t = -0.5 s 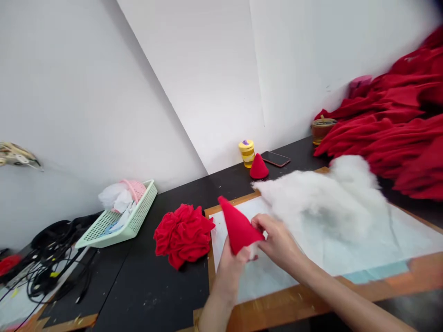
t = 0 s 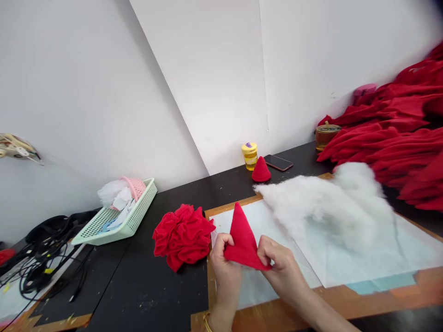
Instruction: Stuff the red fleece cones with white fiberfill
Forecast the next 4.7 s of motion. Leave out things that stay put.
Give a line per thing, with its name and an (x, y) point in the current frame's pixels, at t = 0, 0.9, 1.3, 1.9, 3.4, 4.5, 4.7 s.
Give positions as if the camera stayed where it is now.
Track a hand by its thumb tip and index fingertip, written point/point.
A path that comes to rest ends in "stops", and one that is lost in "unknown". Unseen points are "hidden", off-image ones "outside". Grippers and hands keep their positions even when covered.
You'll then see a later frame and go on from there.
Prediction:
red fleece cone: (243, 243) (237, 233) (246, 239) (249, 254) (242, 234) stops
tuft of white fiberfill: (251, 251) (248, 243) (252, 247) hidden (248, 245) stops
left hand: (237, 250)/(235, 249) (237, 239)/(229, 253) (252, 250)/(241, 244) (241, 267)/(246, 264) (247, 280)/(252, 281) unknown
right hand: (262, 256)/(269, 265) (262, 246)/(257, 226) (261, 253)/(254, 239) (269, 264)/(265, 259) (267, 286)/(258, 275) unknown

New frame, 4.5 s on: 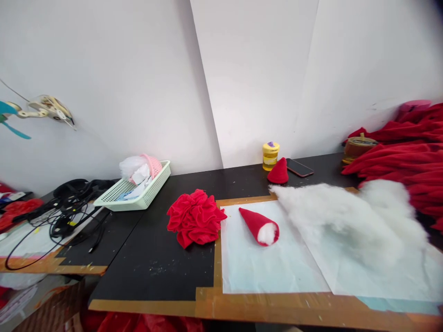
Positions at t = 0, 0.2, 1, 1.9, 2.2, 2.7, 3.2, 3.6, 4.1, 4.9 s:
red fleece cone: (258, 226) (258, 226) (268, 241) (274, 238) (269, 242) (273, 237) (266, 243) (275, 248) (274, 241) (270, 241)
tuft of white fiberfill: (267, 234) (267, 234) (279, 265) (285, 265) (271, 270) (278, 251) (278, 267) hidden hidden (271, 257)

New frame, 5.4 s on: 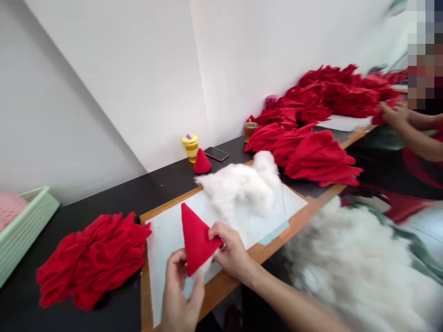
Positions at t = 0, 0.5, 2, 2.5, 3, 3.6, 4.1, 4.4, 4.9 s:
red fleece cone: (198, 240) (179, 250) (188, 249) (185, 252) (184, 257) (178, 268) (174, 255) (181, 250) (191, 236)
tuft of white fiberfill: (206, 264) hidden (198, 270) (200, 267) (194, 281) hidden hidden hidden hidden
left hand: (197, 265)/(184, 254) (194, 242)/(188, 233) (191, 240)/(192, 240) (189, 244)/(191, 238) (182, 253)/(183, 241) (179, 268)/(183, 251) (175, 261)/(178, 246) (173, 258)/(179, 240) (193, 244)/(191, 242)
right hand: (213, 247)/(210, 246) (203, 266)/(202, 229) (200, 245)/(201, 255) (200, 252)/(190, 253) (200, 262)/(193, 261) (194, 266)/(195, 273) (199, 269)/(187, 254) (199, 256)/(197, 231) (200, 244)/(196, 236)

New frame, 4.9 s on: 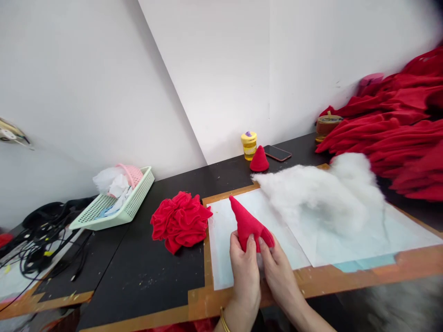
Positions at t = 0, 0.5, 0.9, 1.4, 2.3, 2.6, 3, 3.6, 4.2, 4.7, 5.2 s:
red fleece cone: (248, 226) (239, 241) (250, 247) (255, 259) (261, 259) (263, 252) (264, 252) (248, 245) (245, 235) (243, 226) (242, 227)
tuft of white fiberfill: hidden (256, 261) hidden hidden hidden hidden hidden (258, 269) hidden hidden (254, 250)
left hand: (252, 233)/(248, 231) (232, 221)/(233, 223) (248, 230)/(241, 222) (252, 240)/(245, 230) (262, 243)/(253, 232) (266, 241)/(263, 234) (273, 245)/(268, 240) (248, 234)/(250, 232) (255, 233)/(245, 219) (246, 224)/(248, 215) (245, 221)/(245, 213)
right hand: (259, 236)/(252, 227) (259, 240)/(250, 226) (259, 246)/(262, 246) (263, 245)/(267, 255) (265, 249)/(257, 247) (270, 240)/(270, 253) (272, 238)/(277, 257) (263, 249)/(258, 242) (275, 235)/(265, 219) (258, 228)/(251, 221) (256, 244)/(250, 216)

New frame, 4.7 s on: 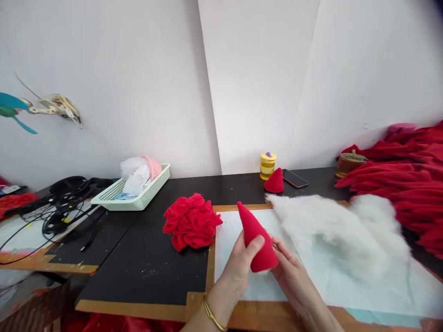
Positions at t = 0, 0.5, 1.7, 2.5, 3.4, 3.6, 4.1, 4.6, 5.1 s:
red fleece cone: (257, 240) (256, 239) (267, 245) (249, 244) (252, 221) (252, 219) (251, 226) (250, 230) (242, 236)
tuft of white fiberfill: hidden (265, 266) hidden hidden (257, 228) (257, 229) hidden hidden hidden
left hand: (262, 237)/(263, 230) (261, 234)/(259, 228) (273, 254)/(267, 248) (247, 254)/(239, 228) (249, 236)/(244, 219) (249, 229)/(249, 222) (248, 249)/(255, 244) (253, 229)/(245, 213) (242, 260)/(230, 218)
right hand: (272, 245)/(264, 237) (268, 261)/(265, 231) (266, 249)/(266, 251) (266, 255)/(255, 236) (267, 229)/(265, 222) (259, 222)/(258, 214) (262, 240)/(265, 240) (260, 244)/(258, 250) (255, 250)/(254, 219)

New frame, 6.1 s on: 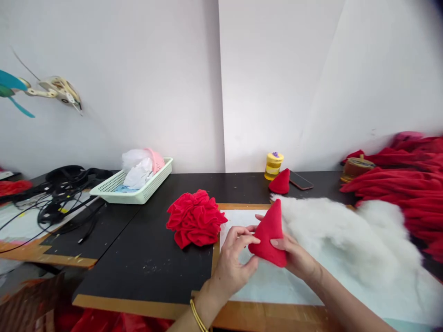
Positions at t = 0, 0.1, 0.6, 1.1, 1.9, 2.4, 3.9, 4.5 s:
red fleece cone: (271, 237) (269, 239) (259, 237) (273, 256) (274, 265) (269, 269) (262, 258) (240, 236)
left hand: (253, 255)/(261, 243) (252, 251)/(262, 247) (250, 249)/(255, 260) (257, 248)/(245, 229) (281, 248)/(263, 236) (279, 258)/(259, 237) (263, 250)/(252, 230) (245, 242)/(238, 217)
right hand: (272, 240)/(258, 218) (271, 245)/(257, 219) (270, 256)/(267, 228) (275, 260)/(279, 252) (279, 252)/(286, 276) (275, 256)/(280, 268) (269, 254)/(267, 259) (282, 258)/(276, 245)

